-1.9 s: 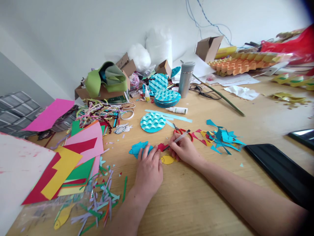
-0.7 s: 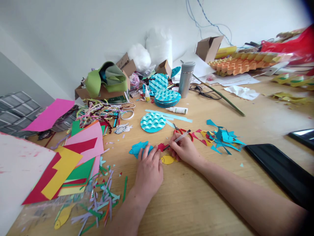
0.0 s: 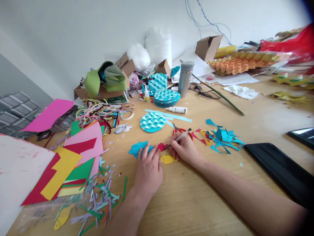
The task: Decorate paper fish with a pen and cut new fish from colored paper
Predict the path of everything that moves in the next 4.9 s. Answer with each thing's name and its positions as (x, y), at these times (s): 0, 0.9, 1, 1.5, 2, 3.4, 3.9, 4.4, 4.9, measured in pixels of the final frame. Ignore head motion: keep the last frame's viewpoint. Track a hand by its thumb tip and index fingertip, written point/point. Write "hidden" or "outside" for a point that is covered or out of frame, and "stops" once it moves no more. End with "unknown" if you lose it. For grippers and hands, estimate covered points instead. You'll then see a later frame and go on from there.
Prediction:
gray pen: (179, 138) (183, 137) (183, 136) (183, 142) (184, 139) (185, 137) (193, 163) (206, 171) (204, 168)
left hand: (158, 160)/(162, 149) (158, 161)/(162, 150) (159, 161)/(162, 151) (158, 161)/(161, 152) (155, 158)/(159, 148) (150, 161)/(155, 144) (152, 161)/(155, 148) (133, 235)/(143, 221) outside/(143, 228)
right hand: (171, 144)/(173, 144) (174, 134)/(178, 139) (175, 134)/(176, 136) (174, 136)/(169, 136) (176, 135)/(173, 133) (178, 132)/(175, 133) (188, 162)/(179, 158) (207, 175)/(190, 161) (207, 173)/(189, 158)

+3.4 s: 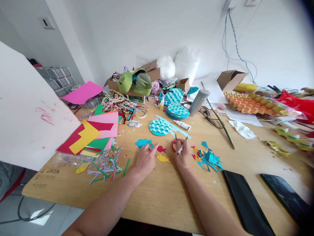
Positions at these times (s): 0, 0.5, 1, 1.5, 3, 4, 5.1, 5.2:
gray pen: (182, 147) (182, 165) (188, 174) (187, 172) (180, 161) stops
left hand: (150, 154)/(158, 144) (153, 154)/(158, 146) (129, 192)/(138, 186) (131, 195)/(137, 189) (132, 197)/(137, 189) (95, 166)/(97, 161) (93, 145)/(100, 139) (94, 145)/(101, 139)
right hand: (178, 142)/(176, 142) (178, 164)/(173, 159) (188, 178)/(180, 164) (188, 177)/(179, 163) (170, 173)/(170, 172) (155, 174)/(154, 172) stops

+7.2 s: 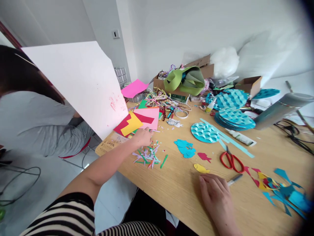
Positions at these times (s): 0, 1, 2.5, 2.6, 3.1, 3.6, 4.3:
left hand: (150, 139)/(151, 134) (147, 136)/(153, 130) (144, 172)/(153, 163) (141, 170)/(150, 161) (131, 164)/(137, 154) (151, 178)/(156, 169) (149, 145)/(147, 137)
right hand: (199, 179)/(199, 179) (200, 179)/(199, 180) (162, 170)/(161, 159) (163, 170)/(162, 159) (156, 172)/(155, 162) (175, 184)/(173, 175) (183, 189)/(182, 181)

